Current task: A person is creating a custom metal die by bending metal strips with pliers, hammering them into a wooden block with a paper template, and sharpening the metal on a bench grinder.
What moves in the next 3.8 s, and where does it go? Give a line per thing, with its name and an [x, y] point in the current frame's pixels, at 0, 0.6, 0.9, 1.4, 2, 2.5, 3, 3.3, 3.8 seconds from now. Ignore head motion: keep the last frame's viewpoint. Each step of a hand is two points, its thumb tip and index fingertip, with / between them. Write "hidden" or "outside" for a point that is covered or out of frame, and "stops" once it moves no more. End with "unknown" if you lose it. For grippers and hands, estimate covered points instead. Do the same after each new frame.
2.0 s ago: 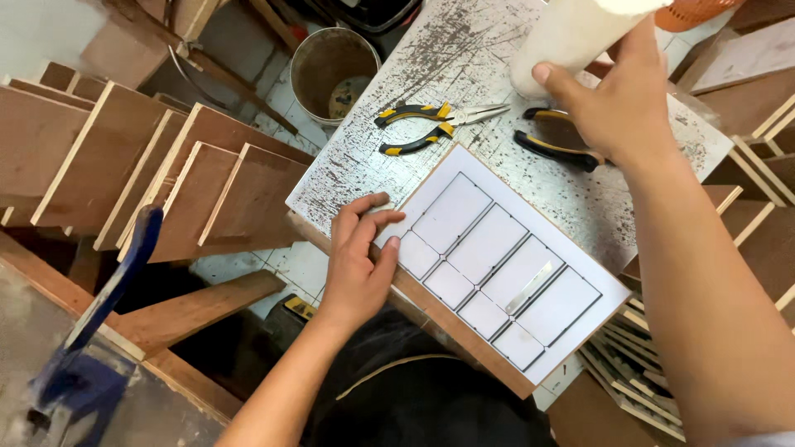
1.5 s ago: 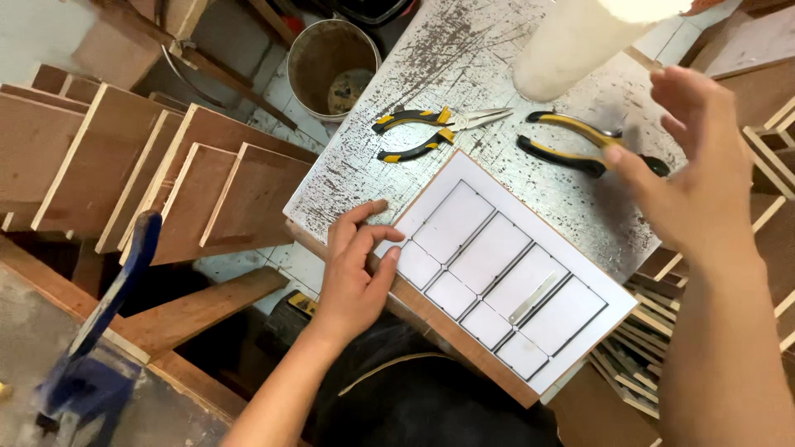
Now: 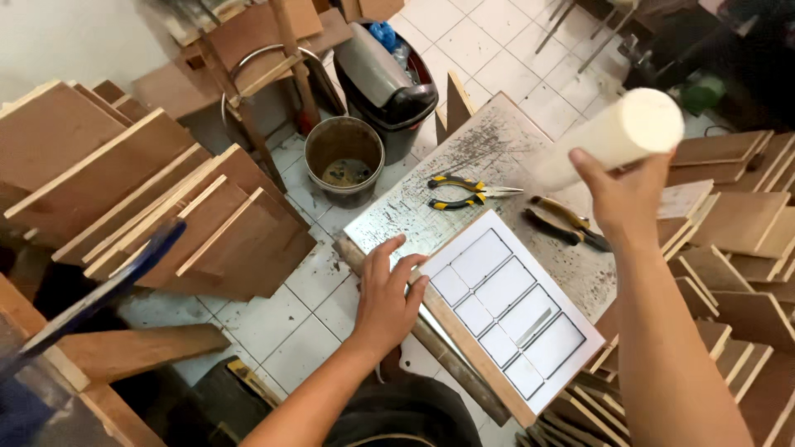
white plastic cylinder mallet: [609, 142] [485, 254] [585, 128] [564, 130] stops
wooden die board with paper template: [507, 313] [510, 337] [506, 313] [496, 307] [499, 305] [494, 304] [496, 308] [497, 312] [503, 308]
yellow-black needle-nose pliers: [472, 192] [472, 192] [472, 192] [472, 192] [472, 192] [472, 192] [472, 192] [456, 196] [480, 162]
black-yellow cutting pliers: [569, 225] [569, 225] [569, 225] [569, 225] [569, 225] [585, 217] [549, 225] [552, 237] [552, 237]
left hand: [423, 278]/[423, 260] [424, 270]/[428, 255] [423, 318]/[402, 294] [541, 400]/[477, 363] [536, 402]/[473, 362] [542, 404]/[469, 358] [542, 390]/[469, 350] [536, 390]/[468, 344] [550, 407]/[474, 350]
right hand: [584, 155]/[637, 127] [464, 280]/[481, 229] [556, 149]/[593, 108] [547, 176]/[564, 140] [570, 256]/[563, 221] [591, 206]/[564, 187] [531, 235]/[546, 228] [482, 201]/[464, 183] [494, 186]/[488, 176]

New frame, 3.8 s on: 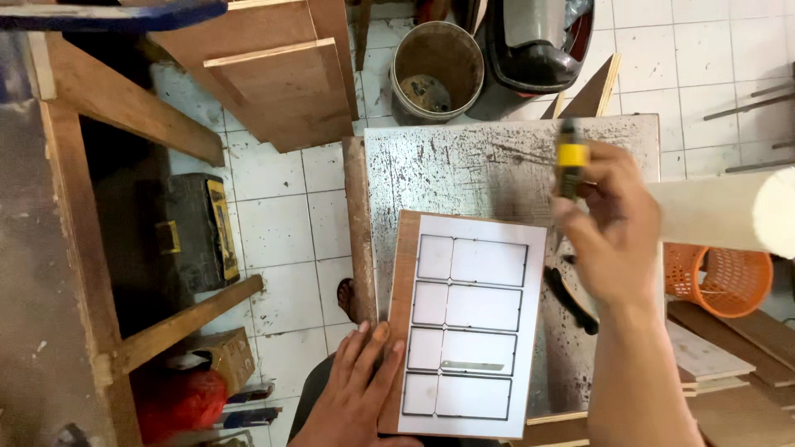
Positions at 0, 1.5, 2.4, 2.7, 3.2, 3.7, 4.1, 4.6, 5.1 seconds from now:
yellow-black needle-nose pliers: [570, 168] [504, 241] [494, 239] [494, 248] [496, 250] [496, 248] [499, 239] [519, 234] [497, 240]
right hand: [563, 205]/[567, 188] [496, 236]/[503, 251] [499, 234]/[503, 220] [496, 235]/[500, 251] [504, 237]/[512, 247] [500, 236]/[506, 253] [508, 234]/[516, 207] [538, 230]/[547, 197] [502, 232]/[498, 237]

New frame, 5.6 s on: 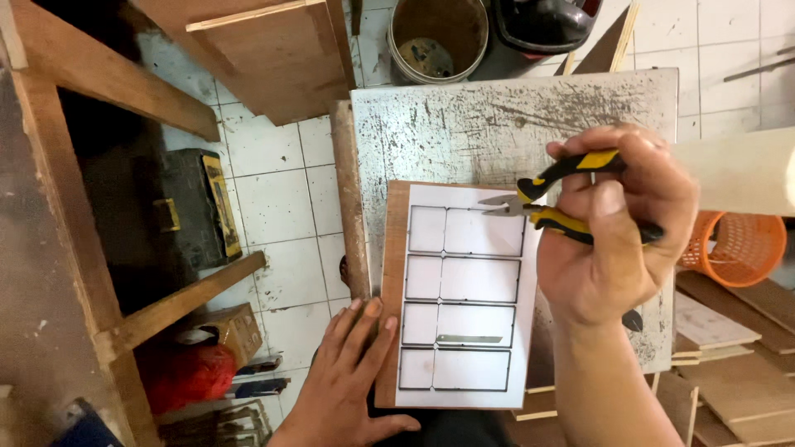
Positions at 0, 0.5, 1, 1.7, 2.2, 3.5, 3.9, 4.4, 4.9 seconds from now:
yellow-black needle-nose pliers: [553, 199] [488, 209] [496, 208] [494, 203] [491, 203] [527, 205] [488, 208] [485, 212] [493, 203]
left hand: [421, 428]/[391, 320] [443, 238]/[412, 169] [446, 228]/[417, 170] [431, 225]/[432, 182] stops
right hand: [606, 191]/[626, 151] [494, 203]/[494, 169] [516, 192]/[512, 187] [513, 191]/[503, 178] [507, 192]/[495, 185] [544, 197]/[547, 138] [489, 201]/[485, 182] [484, 195]/[479, 210] [503, 180]/[500, 188]

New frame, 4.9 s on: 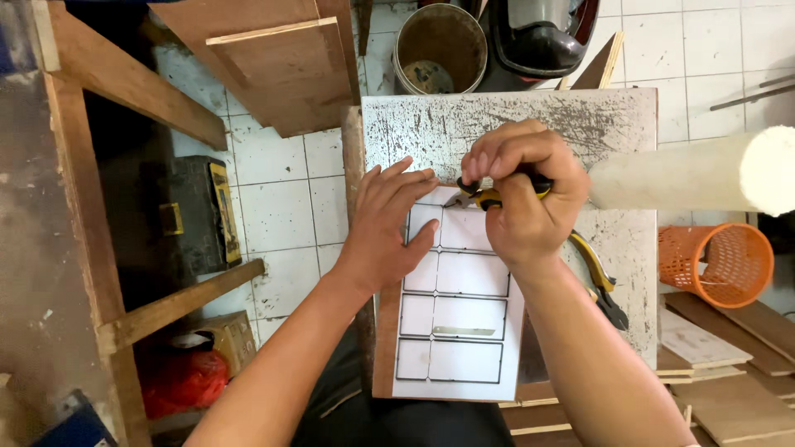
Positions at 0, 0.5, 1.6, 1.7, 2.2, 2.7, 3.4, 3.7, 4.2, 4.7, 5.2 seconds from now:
white plastic cylinder mallet: [696, 175] [696, 175] [495, 213] [526, 195] [696, 158] [670, 163] stops
wooden die board with paper template: [450, 294] [452, 295] [452, 295] [452, 295] [452, 295] [452, 295] [453, 287] [448, 281] [433, 270] [420, 262] [446, 270]
yellow-black needle-nose pliers: [492, 192] [616, 205] [577, 201] [577, 201] [577, 201] [577, 201] [618, 202] [517, 180] [477, 184] [472, 196] [535, 195]
left hand: [434, 220]/[436, 184] [432, 222]/[437, 184] [399, 205]/[412, 179] [398, 207]/[411, 181] [402, 206]/[414, 182] [397, 199]/[422, 182] [395, 197]/[416, 180] [395, 197]/[416, 179] [392, 195]/[413, 176] [396, 200]/[418, 184] [398, 197]/[421, 184]
right hand: [501, 170]/[498, 174] [635, 182]/[611, 182] [450, 254]/[497, 175] [482, 228]/[530, 154] [667, 170]/[703, 133] [657, 216]/[695, 216] [655, 191]/[619, 191] [539, 187]/[576, 117] [481, 181]/[487, 132] [461, 187]/[449, 191] [567, 188]/[627, 124]

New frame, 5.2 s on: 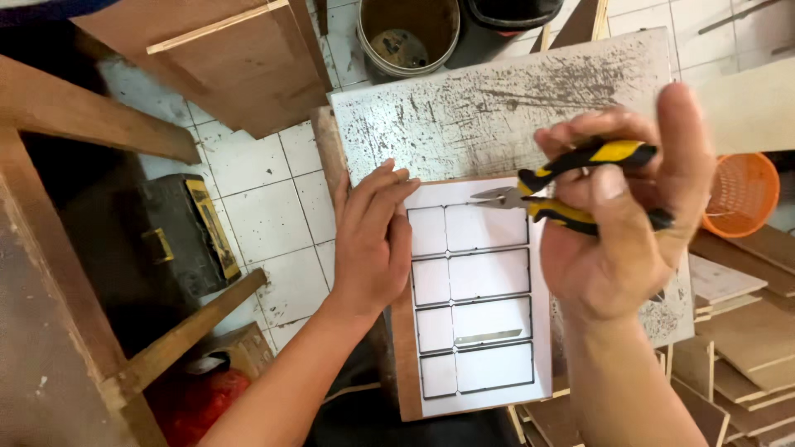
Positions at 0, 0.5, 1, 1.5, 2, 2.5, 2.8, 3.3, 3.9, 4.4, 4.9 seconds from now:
yellow-black needle-nose pliers: [562, 192] [543, 218] [531, 222] [531, 219] [548, 204] [522, 198] [519, 200] [574, 191] [524, 202] [506, 205] [513, 200]
right hand: [603, 180]/[678, 93] [573, 214]/[606, 178] [548, 215]/[576, 202] [563, 225]/[600, 191] [586, 200]/[656, 134] [552, 191]/[570, 137] [543, 191]/[553, 167] [626, 184]/[705, 111] [547, 190]/[566, 156] [520, 200]/[522, 187] [538, 185]/[555, 134]

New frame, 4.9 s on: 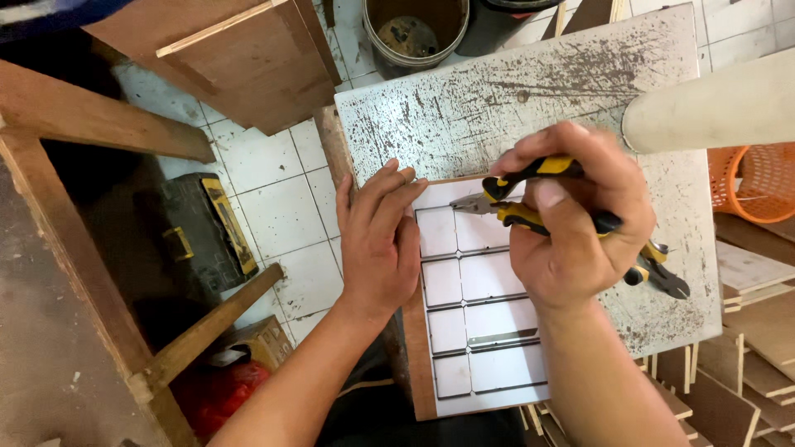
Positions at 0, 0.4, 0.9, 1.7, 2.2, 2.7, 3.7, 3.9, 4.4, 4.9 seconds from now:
yellow-black needle-nose pliers: [522, 204] [523, 214] [543, 198] [522, 206] [523, 221] [532, 216] [474, 215] [484, 216] [484, 228] [502, 223]
right hand: [548, 187]/[565, 134] [545, 217]/[552, 190] [581, 191]/[639, 109] [543, 202]/[547, 169] [550, 220]/[578, 181] [576, 203]/[645, 144] [501, 197]/[499, 229] [504, 202]/[485, 201] [495, 217]/[490, 250] [503, 196]/[498, 231]

